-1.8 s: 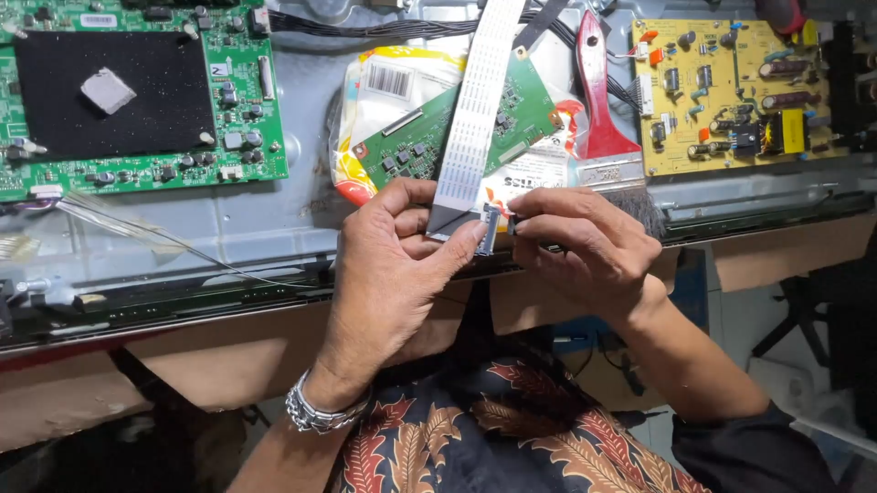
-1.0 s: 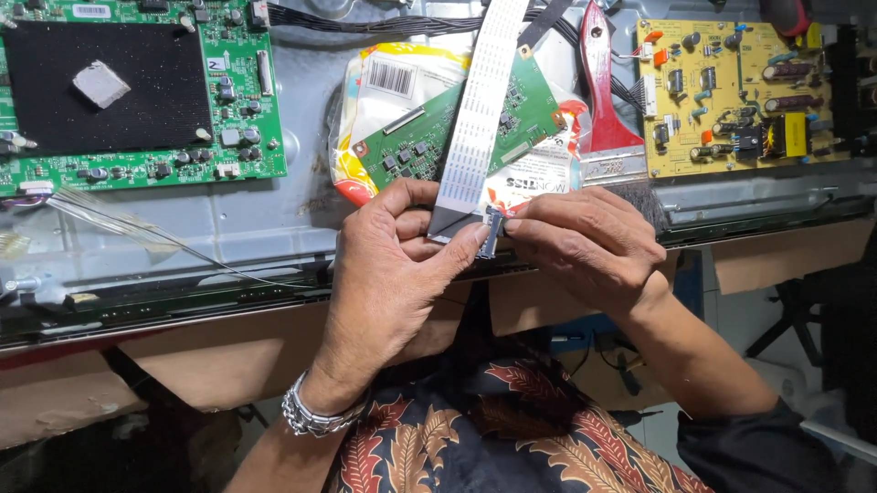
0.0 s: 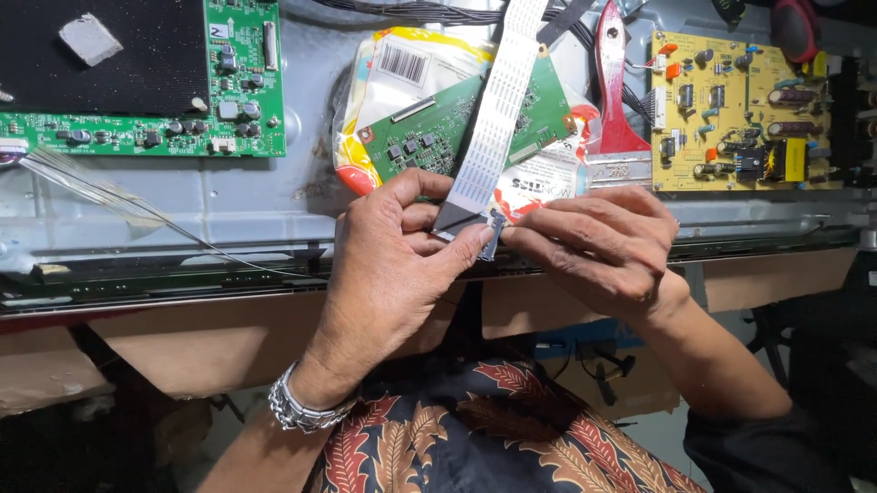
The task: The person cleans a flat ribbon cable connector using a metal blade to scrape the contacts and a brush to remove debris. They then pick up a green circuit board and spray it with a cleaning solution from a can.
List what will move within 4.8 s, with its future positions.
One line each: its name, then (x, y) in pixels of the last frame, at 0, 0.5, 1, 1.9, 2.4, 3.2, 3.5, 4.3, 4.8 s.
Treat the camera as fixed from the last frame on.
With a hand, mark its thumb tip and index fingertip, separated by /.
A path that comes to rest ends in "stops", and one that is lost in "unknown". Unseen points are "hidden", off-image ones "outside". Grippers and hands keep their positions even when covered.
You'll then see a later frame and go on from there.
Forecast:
right hand: (527, 245)/(503, 238) (531, 241)/(523, 234) (525, 243)/(506, 236) (529, 239)/(500, 235) (525, 236)/(501, 230) (532, 234)/(505, 228) (506, 248)/(502, 258) (535, 227)/(523, 211) (539, 229)/(509, 222)

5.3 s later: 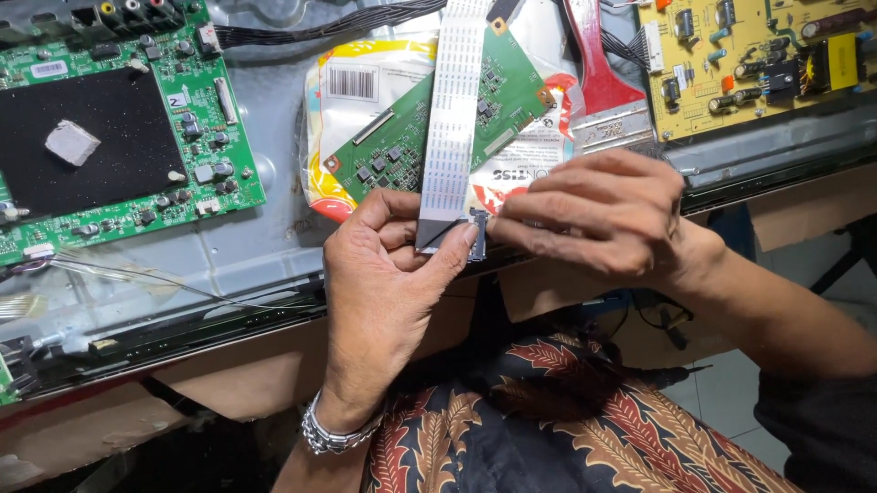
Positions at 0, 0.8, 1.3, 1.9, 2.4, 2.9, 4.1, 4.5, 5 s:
white flat ribbon cable with connector: (451, 126) (449, 125) (448, 128) (444, 119) (449, 117) (423, 106) (421, 100) (421, 104) (443, 75)
red-handled paintbrush: (606, 93) (606, 93) (606, 93) (606, 93) (606, 93) (606, 93) (597, 88) (680, 22) (677, 23)
metal snap-off cutter blade: hidden hidden hidden hidden hidden hidden hidden (613, 103) (595, 83)
black tape strip: hidden hidden hidden (614, 119) (518, 114) (514, 139) (530, 139) stops
left hand: (473, 232)/(442, 211) (470, 231)/(439, 210) (469, 231)/(440, 210) (465, 229)/(433, 210) (466, 236)/(432, 217) (438, 233)/(411, 211) (434, 229)/(407, 202) (441, 232)/(414, 207) (475, 182)/(439, 179)
right hand: (502, 229)/(488, 231) (497, 261)/(492, 257) (497, 229)/(486, 229) (571, 115)/(571, 95) (535, 101)/(527, 93) (559, 149)/(545, 145) (637, 99)/(630, 56) (686, 46)/outside (571, 102)/(603, 70)

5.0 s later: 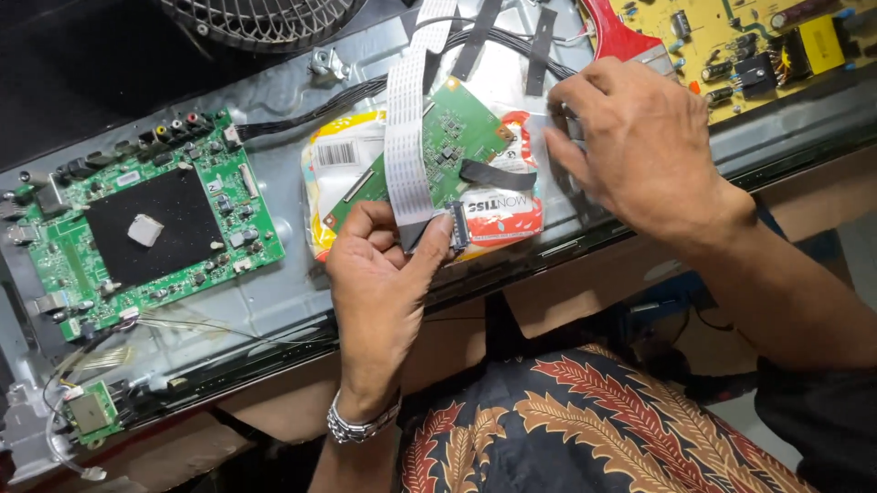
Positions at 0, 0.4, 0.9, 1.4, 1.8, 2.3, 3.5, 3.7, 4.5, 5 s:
white flat ribbon cable with connector: (403, 140) (405, 155) (411, 155) (420, 153) (420, 157) (425, 162) (424, 156) (432, 131) (425, 117) (426, 121)
metal snap-off cutter blade: (548, 118) (536, 105) (527, 203) (514, 253) (508, 260) (510, 260) (545, 229) (580, 209) (583, 184) (581, 187)
left hand: (444, 222)/(414, 224) (454, 230)/(425, 232) (431, 242)/(406, 224) (432, 241)/(409, 217) (434, 245)/(407, 220) (435, 244)/(409, 219) (444, 244)/(419, 211) (469, 216)/(448, 191) (474, 188)/(451, 193) (475, 191)/(449, 198)
right hand: (536, 134)/(560, 102) (545, 115)/(576, 112) (507, 227)/(515, 202) (513, 265)/(476, 240) (500, 271)/(471, 252) (500, 268)/(474, 253) (499, 242)/(501, 231) (519, 216)/(532, 210) (525, 190)/(526, 192) (524, 190)/(525, 193)

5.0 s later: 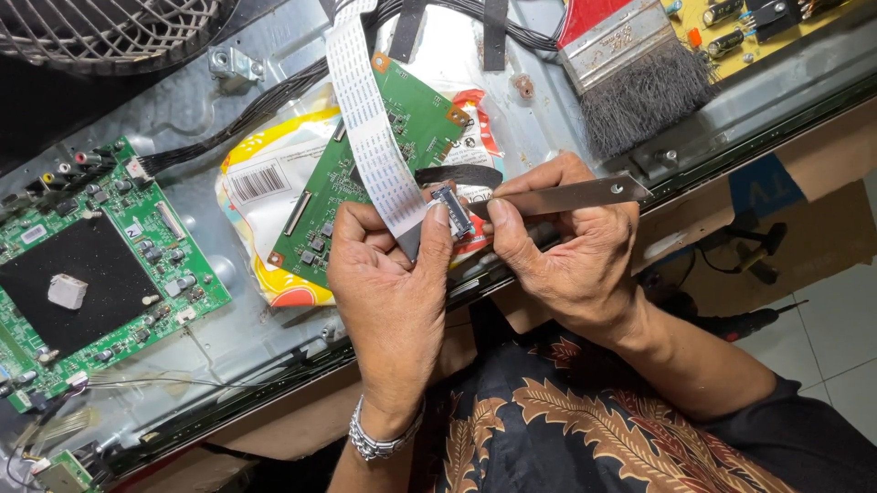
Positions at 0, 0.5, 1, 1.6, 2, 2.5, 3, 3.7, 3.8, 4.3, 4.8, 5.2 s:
metal snap-off cutter blade: (562, 197) (561, 195) (563, 195) (555, 280) (591, 231) (599, 217) (562, 235) (552, 241) stops
right hand: (495, 204)/(498, 203) (492, 204)/(498, 206) (495, 206)/(497, 207) (547, 246)/(512, 221) (551, 240)/(538, 219) (558, 228)/(541, 219) (508, 230)/(520, 191) (502, 222)/(511, 199) stops

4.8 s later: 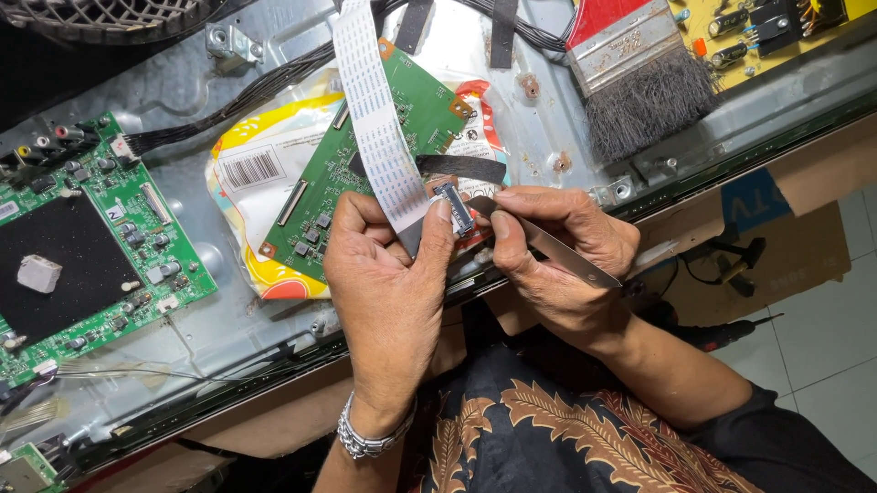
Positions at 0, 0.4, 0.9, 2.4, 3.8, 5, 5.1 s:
metal snap-off cutter blade: (547, 244) (549, 244) (551, 244) (557, 249) (555, 250) (564, 240) (564, 229)

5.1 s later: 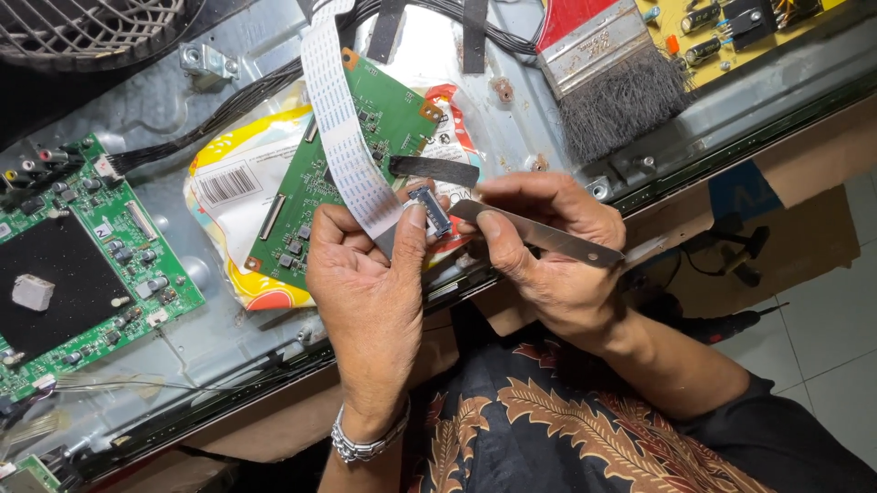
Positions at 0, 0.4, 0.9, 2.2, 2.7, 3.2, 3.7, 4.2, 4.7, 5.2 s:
left hand: (416, 212)/(387, 215) (420, 217)/(381, 190) (421, 216)/(383, 188) (424, 216)/(390, 193) stops
right hand: (484, 221)/(489, 191) (475, 208)/(477, 178) (469, 212)/(474, 186) (481, 219)/(479, 197) (486, 225)/(484, 209) (482, 228)/(480, 215) (484, 228)/(483, 214) (484, 227)/(483, 213) (485, 226)/(484, 213) (481, 222)/(480, 202)

